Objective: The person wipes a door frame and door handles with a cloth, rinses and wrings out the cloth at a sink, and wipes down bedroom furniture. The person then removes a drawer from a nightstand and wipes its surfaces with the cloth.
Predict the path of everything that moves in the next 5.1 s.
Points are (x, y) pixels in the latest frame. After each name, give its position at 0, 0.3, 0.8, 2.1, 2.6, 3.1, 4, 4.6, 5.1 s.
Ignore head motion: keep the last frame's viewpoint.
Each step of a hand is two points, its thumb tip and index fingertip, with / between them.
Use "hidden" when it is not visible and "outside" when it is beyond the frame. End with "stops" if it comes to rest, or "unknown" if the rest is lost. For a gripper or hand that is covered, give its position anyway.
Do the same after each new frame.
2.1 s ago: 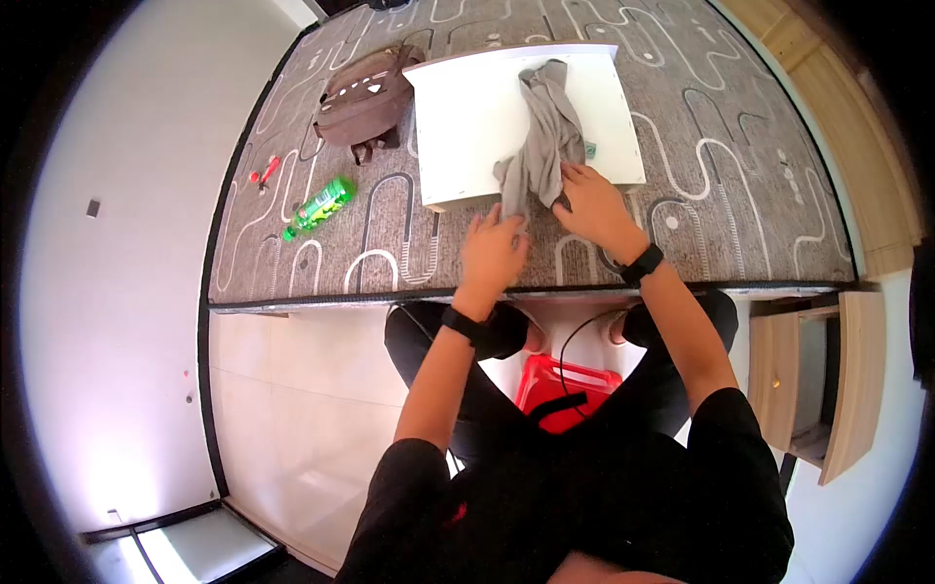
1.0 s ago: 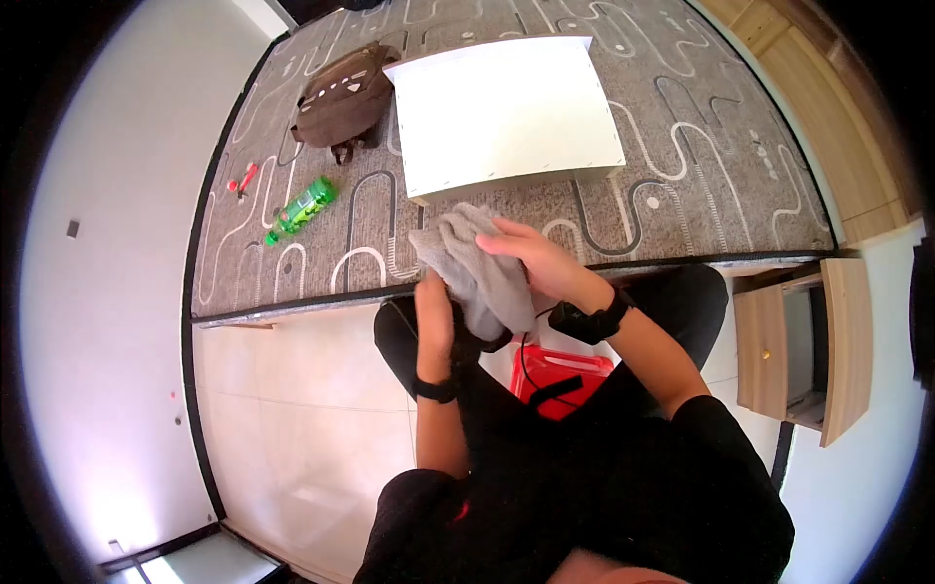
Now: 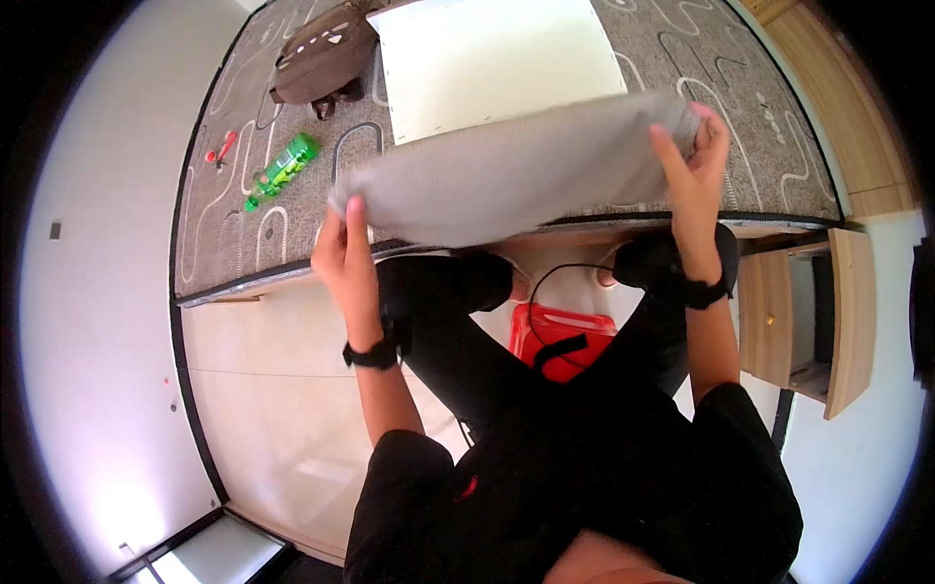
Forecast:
grey cloth: (508, 172) (499, 79) (500, 85) (483, 108) (497, 100) (526, 183) (450, 220) (558, 202) (560, 206)
white drawer with wooden front: (500, 66) (500, 66) (500, 66) (500, 66) (497, 42) (523, 113) (526, 134) stops
left hand: (349, 197)/(349, 184) (437, 69)/(402, 77) (458, 85)/(414, 76) (387, 92)/(372, 93) (414, 94)/(387, 119) (434, 198)/(414, 206) (386, 260)/(347, 217) (339, 377)/(335, 366) (604, 270)/(605, 251)
right hand: (655, 124)/(689, 99) (556, 61)/(585, 32) (531, 85)/(554, 49) (583, 73)/(584, 52) (593, 77)/(599, 80) (646, 148)/(643, 138) (459, 242)/(442, 202) (579, 186)/(567, 161) (572, 173)/(561, 163)

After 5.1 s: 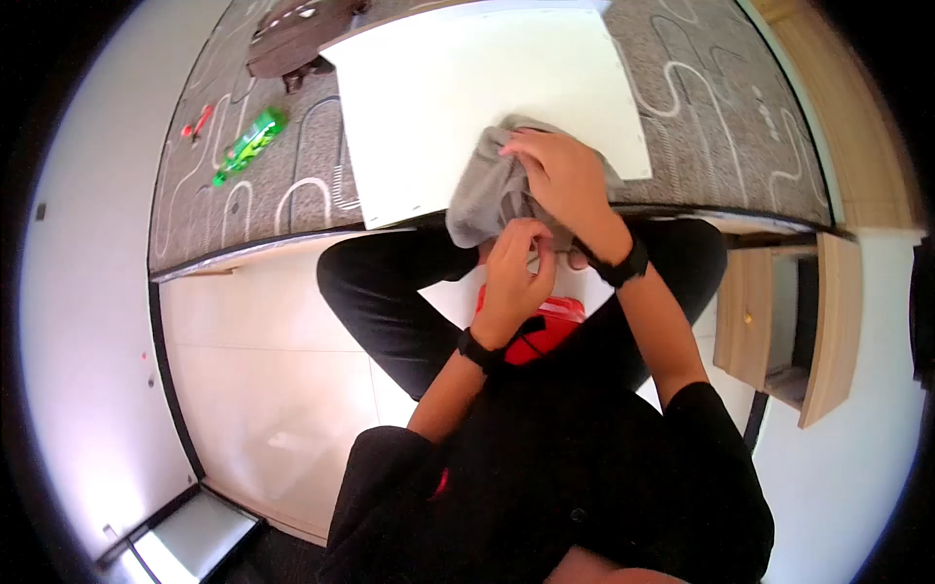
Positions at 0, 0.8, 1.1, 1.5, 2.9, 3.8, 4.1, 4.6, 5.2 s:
grey cloth: (504, 182) (629, 110) (807, 176) (664, 143) (507, 225) (453, 158) (435, 176) (478, 175) (524, 175)
left hand: (553, 252)/(554, 232) (665, 312)/(671, 289) (709, 403)/(722, 399) (597, 290)/(603, 250) (374, 235)/(388, 215) (408, 179)/(382, 146) (375, 213)/(347, 185) (449, 194)/(446, 154) (414, 197)/(421, 173)
right hand: (517, 147)/(506, 137) (769, 73)/(743, 48) (897, 212)/(895, 205) (701, 119)/(721, 161) (576, 178)/(600, 138) (474, 163)/(485, 113) (378, 221)/(390, 156) (521, 176)/(529, 128) (629, 148)/(640, 124)

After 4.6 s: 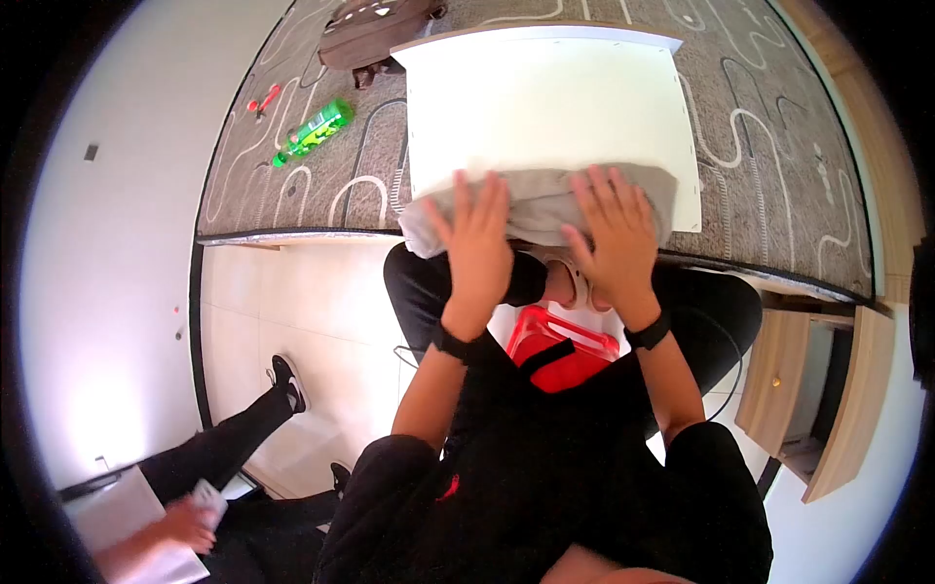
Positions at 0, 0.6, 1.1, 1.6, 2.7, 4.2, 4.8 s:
grey cloth: (541, 206) (585, 214) (568, 185) (553, 198) (628, 208) (514, 191) (498, 191)
left hand: (509, 219)/(512, 179) (475, 218)/(485, 196) (409, 122)/(418, 105) (464, 232)/(456, 206) (619, 223)/(610, 179) (484, 220)/(466, 188) (446, 233)/(444, 204)
right hand: (582, 214)/(597, 167) (691, 201)/(705, 177) (715, 139)/(714, 117) (683, 214)/(676, 182) (644, 216)/(666, 176) (497, 190)/(521, 147) (567, 210)/(580, 156)

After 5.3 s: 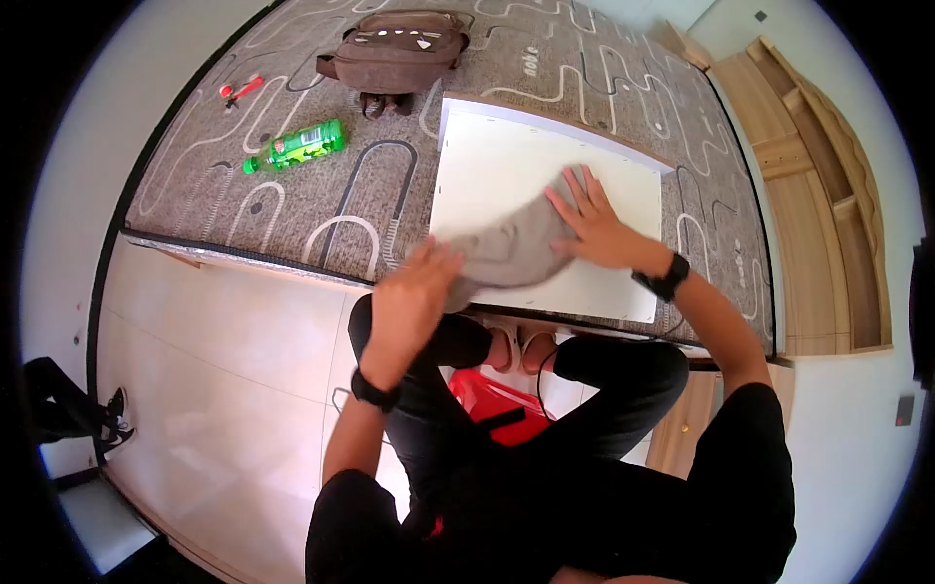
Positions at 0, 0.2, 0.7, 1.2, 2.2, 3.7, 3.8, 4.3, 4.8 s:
grey cloth: (511, 245) (504, 197) (567, 242) (590, 279) (425, 235) (493, 227) stops
white drawer with wooden front: (549, 207) (549, 207) (549, 207) (549, 207) (549, 207) (598, 175) (596, 176) (599, 162) (624, 192)
left hand: (440, 259)/(451, 243) (437, 204)/(439, 190) (524, 289)/(525, 246) (507, 308)/(528, 277) (337, 175)/(336, 157) (489, 140)/(474, 122) (465, 160)/(459, 144) (491, 34)/(495, 59) (471, 205)/(458, 164)
right hand: (554, 228)/(548, 175) (558, 195)/(555, 150) (615, 271)/(626, 235) (609, 301)/(632, 274) (675, 255)/(664, 249) (711, 225)/(708, 207) (706, 227)/(702, 214) (757, 176)/(726, 165) (754, 278)/(743, 247)

